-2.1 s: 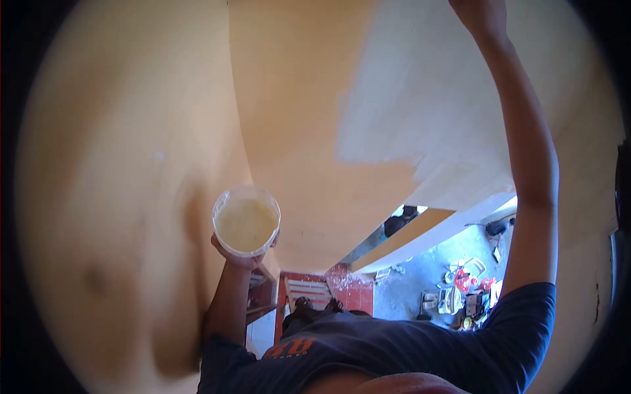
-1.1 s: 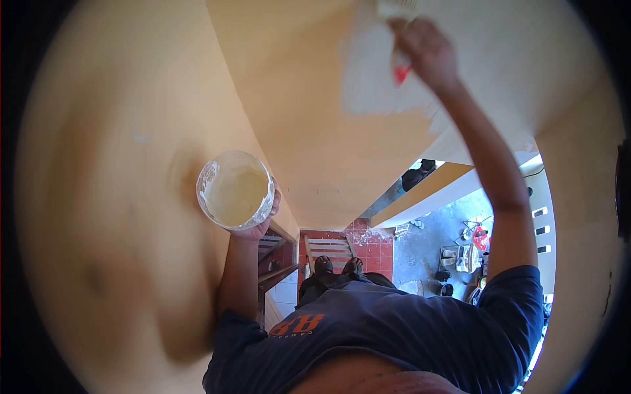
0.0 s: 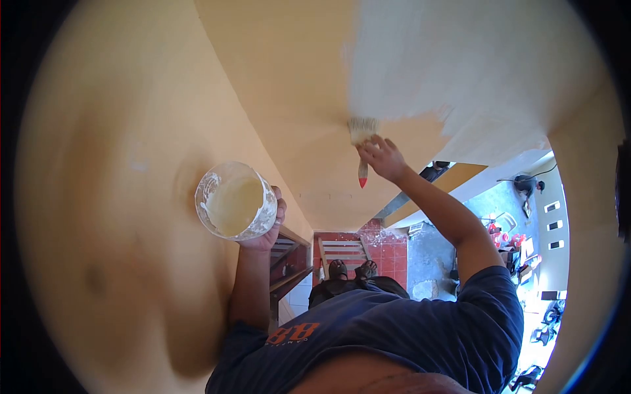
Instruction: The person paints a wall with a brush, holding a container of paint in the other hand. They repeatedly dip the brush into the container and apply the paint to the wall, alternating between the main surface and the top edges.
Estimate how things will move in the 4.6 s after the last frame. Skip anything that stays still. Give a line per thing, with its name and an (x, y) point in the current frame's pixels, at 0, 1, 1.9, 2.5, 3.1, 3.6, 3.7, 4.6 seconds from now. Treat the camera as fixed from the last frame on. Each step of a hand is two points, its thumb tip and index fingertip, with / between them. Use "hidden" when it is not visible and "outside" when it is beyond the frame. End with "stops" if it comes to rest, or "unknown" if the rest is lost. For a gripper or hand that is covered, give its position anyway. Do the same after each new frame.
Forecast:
clear plastic paint container: (236, 201) (247, 200) (260, 203) (271, 206) (279, 235) (271, 222) (270, 221) (274, 231)
paintbrush with red-tipped handle: (363, 146) (363, 154) (384, 244) (384, 244) (398, 254) (391, 242) (395, 240) (388, 249)
left hand: (224, 209)/(255, 179) (229, 210)/(267, 180) (229, 218)/(274, 191) (244, 210)/(299, 198) (262, 212)/(321, 230) (258, 200)/(309, 214) (255, 196)/(308, 209) (250, 222)/(297, 222)
right hand: (369, 157)/(361, 149) (368, 164)/(363, 159) (388, 242)/(392, 241) (393, 242)/(392, 241) (408, 253)/(407, 253) (401, 242)/(398, 242) (404, 238)/(402, 239) (395, 247)/(397, 247)

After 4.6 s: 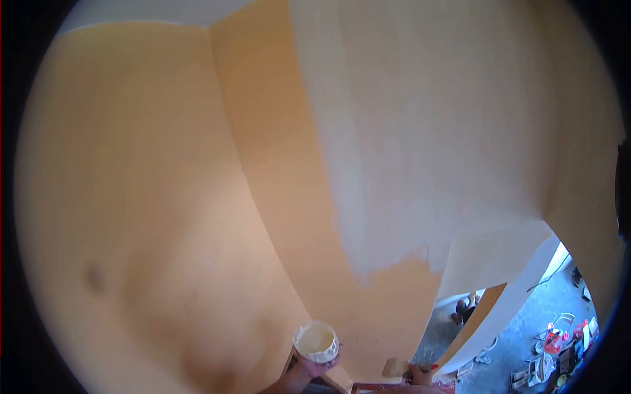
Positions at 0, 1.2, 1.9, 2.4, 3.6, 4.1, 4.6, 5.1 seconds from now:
clear plastic paint container: (317, 342) (350, 347) (366, 342) (362, 345) (366, 351) (364, 350) (372, 346) (375, 344)
paintbrush with red-tipped handle: (405, 368) (412, 360) (428, 324) (390, 334) (381, 340) (385, 342) (389, 343) (395, 340)
left hand: (302, 335)/(332, 338) (340, 336)/(371, 333) (342, 329)/(367, 326) (344, 331)/(368, 327) (349, 335)/(374, 335) (346, 336)/(372, 335) (350, 335)/(375, 333) (354, 335)/(378, 331)
right hand: (411, 366)/(413, 367) (421, 357)/(421, 358) (439, 332)/(438, 322) (400, 334)/(400, 330) (378, 345)/(382, 338) (382, 345)/(385, 337) (388, 346)/(390, 338) (400, 347)/(401, 338)

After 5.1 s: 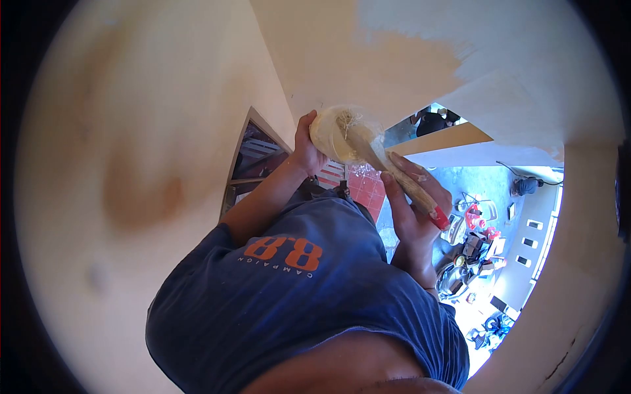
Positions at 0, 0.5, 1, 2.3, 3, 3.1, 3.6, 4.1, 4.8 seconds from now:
paintbrush with red-tipped handle: (384, 160) (396, 160) (404, 152) (398, 154) (395, 153) (390, 152) (392, 155) stops
right hand: (387, 176)/(395, 161) (401, 183)/(412, 169) (410, 178)/(418, 161) (405, 176)/(413, 159) (402, 177)/(411, 160) (399, 178)/(408, 161) (402, 179)/(409, 160) (401, 178)/(409, 163) (406, 181)/(414, 166)

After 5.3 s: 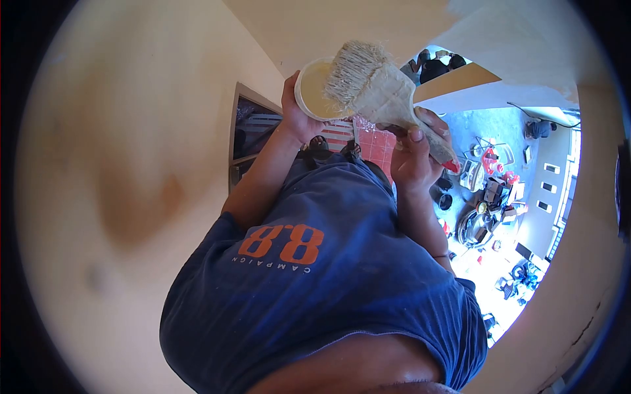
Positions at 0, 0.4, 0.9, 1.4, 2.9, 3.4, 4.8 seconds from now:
paintbrush with red-tipped handle: (390, 101) (387, 104) (386, 97) (371, 101) (383, 93) (386, 91) (395, 93)
right hand: (412, 128)/(416, 112) (408, 132)/(411, 115) (407, 129)/(414, 108) (390, 128)/(394, 112) (408, 122)/(412, 107) (419, 121)/(419, 106) (418, 122)/(422, 109)

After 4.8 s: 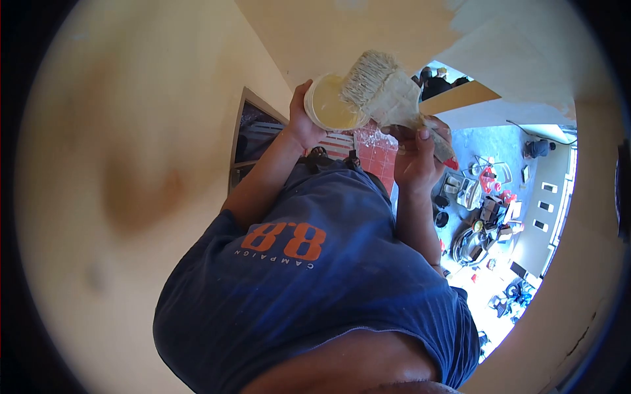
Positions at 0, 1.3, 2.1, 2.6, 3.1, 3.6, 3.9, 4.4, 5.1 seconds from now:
clear plastic paint container: (332, 101) (329, 96) (329, 83) (315, 18) hidden hidden hidden hidden hidden
paintbrush with red-tipped handle: (398, 103) (392, 96) (398, 81) (441, 0) hidden hidden hidden hidden hidden
left hand: (303, 80)/(343, 78) (306, 78)/(344, 81) (305, 66)/(348, 70) (271, 29)/(329, 21) unknown
right hand: (418, 131)/(423, 119) (416, 114)/(424, 108) (421, 101)/(421, 91) (472, 29)/(470, 20) unknown

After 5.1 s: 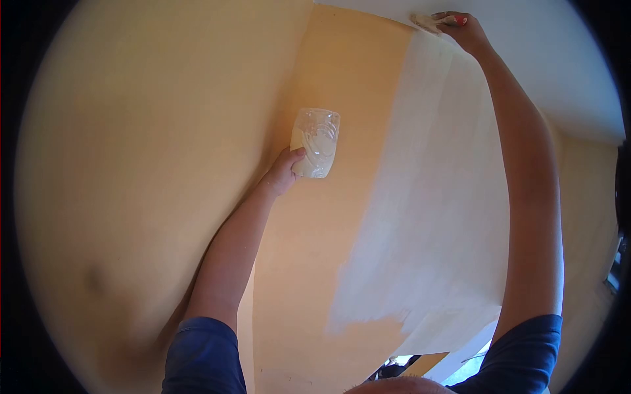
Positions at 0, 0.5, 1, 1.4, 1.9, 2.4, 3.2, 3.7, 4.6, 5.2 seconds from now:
paintbrush with red-tipped handle: (435, 22) (409, 12) (358, 5) (384, 13) (419, 22) (443, 40) (356, 4) (416, 21) (401, 19) (417, 25)
right hand: (439, 26)/(435, 18) (415, 14)/(411, 7) (362, 7)/outside (388, 16)/(386, 10) (425, 25)/(423, 17) (449, 44)/(447, 39) (360, 5)/(360, 2) (424, 25)/(422, 17) (406, 21)/(404, 16) (422, 29)/(421, 23)

